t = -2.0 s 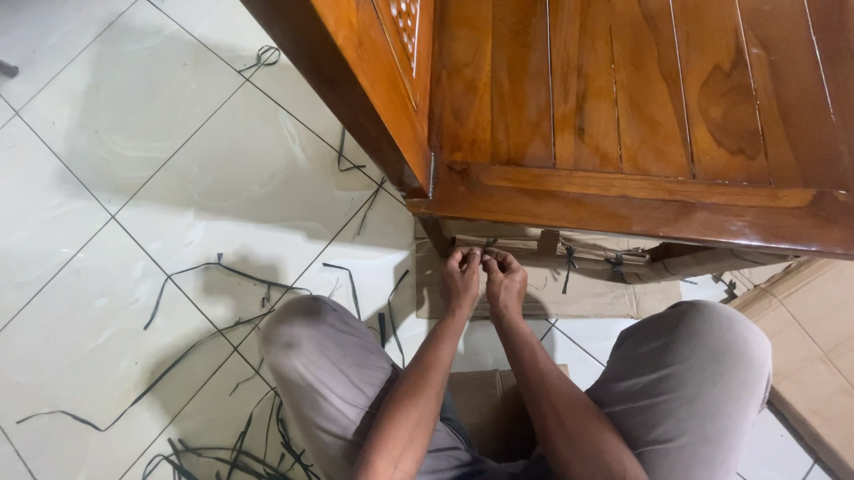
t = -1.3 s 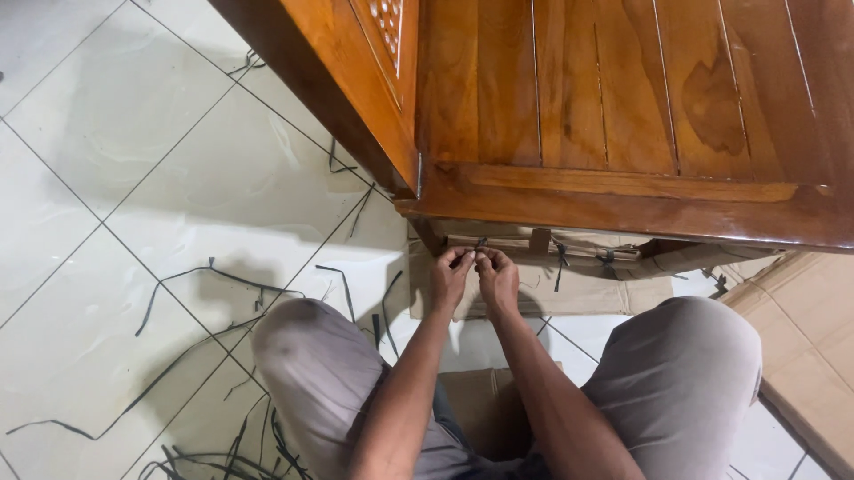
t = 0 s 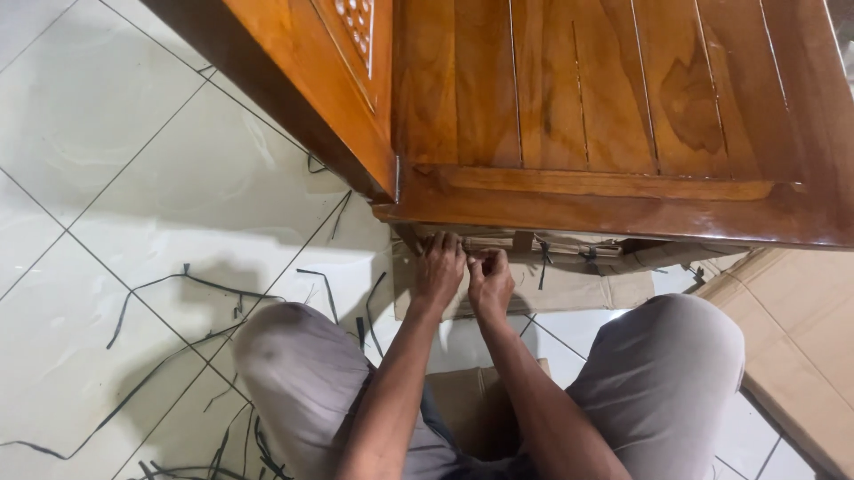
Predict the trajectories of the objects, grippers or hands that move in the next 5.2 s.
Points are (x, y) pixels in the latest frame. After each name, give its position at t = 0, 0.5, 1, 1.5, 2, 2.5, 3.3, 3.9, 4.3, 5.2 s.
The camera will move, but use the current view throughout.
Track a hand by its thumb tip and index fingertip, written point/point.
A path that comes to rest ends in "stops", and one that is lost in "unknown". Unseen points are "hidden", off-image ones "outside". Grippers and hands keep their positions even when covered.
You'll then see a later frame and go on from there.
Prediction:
black tie string: (467, 251) (469, 253) (469, 256) (465, 263) stops
short wide black strip: (360, 329) (360, 329) (360, 329) (360, 329) hidden hidden (347, 369) (306, 373) (257, 346) (324, 373)
thin curved black strip: (368, 308) (368, 308) (368, 308) (368, 308) (368, 308) (368, 308) (368, 308) (368, 308) (381, 326) (373, 329)
left hand: (457, 247)/(456, 247) (467, 247)/(460, 247) (466, 245)/(459, 249) (457, 248)/(458, 252) (373, 284)/(380, 276) (360, 353)/(364, 338) (349, 388)/(350, 390) (319, 354)/(317, 350) (300, 351)/(295, 342) (349, 348)/(352, 347)
right hand: (473, 257)/(481, 259) (469, 263)/(474, 268) (469, 266)/(470, 262) (467, 287)/(468, 287) (442, 309)/(443, 310) (407, 342)/(412, 339) (379, 395)/(373, 373) (382, 346)/(374, 333) (379, 364)/(371, 353) (357, 366)/(356, 363)

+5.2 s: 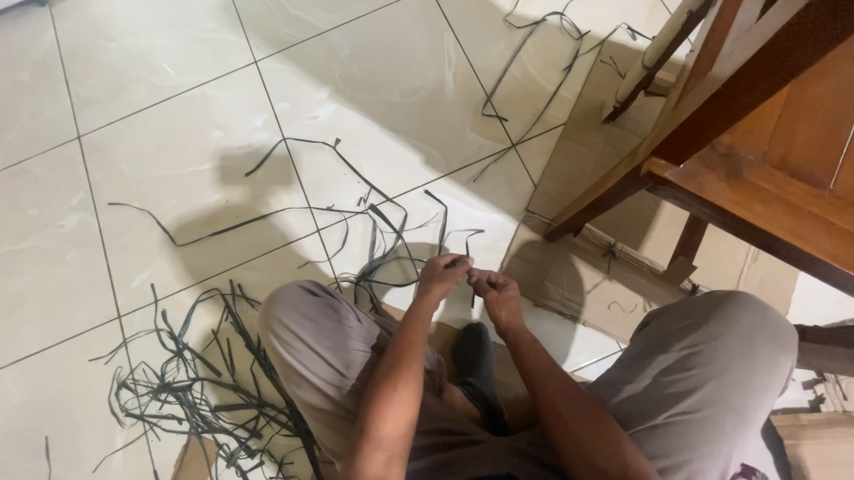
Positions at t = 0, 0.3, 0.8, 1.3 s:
short wide black strip: (450, 264) (447, 259) (422, 246) (447, 233)
thin curved black strip: (470, 267) (469, 269) (456, 268) (472, 290)
left hand: (469, 260)/(465, 264) (464, 255)/(461, 256) (440, 236)/(436, 233) (462, 227)/(455, 216)
right hand: (471, 277)/(470, 275) (471, 285)/(475, 281) (470, 299)/(470, 296) (486, 303)/(487, 302)

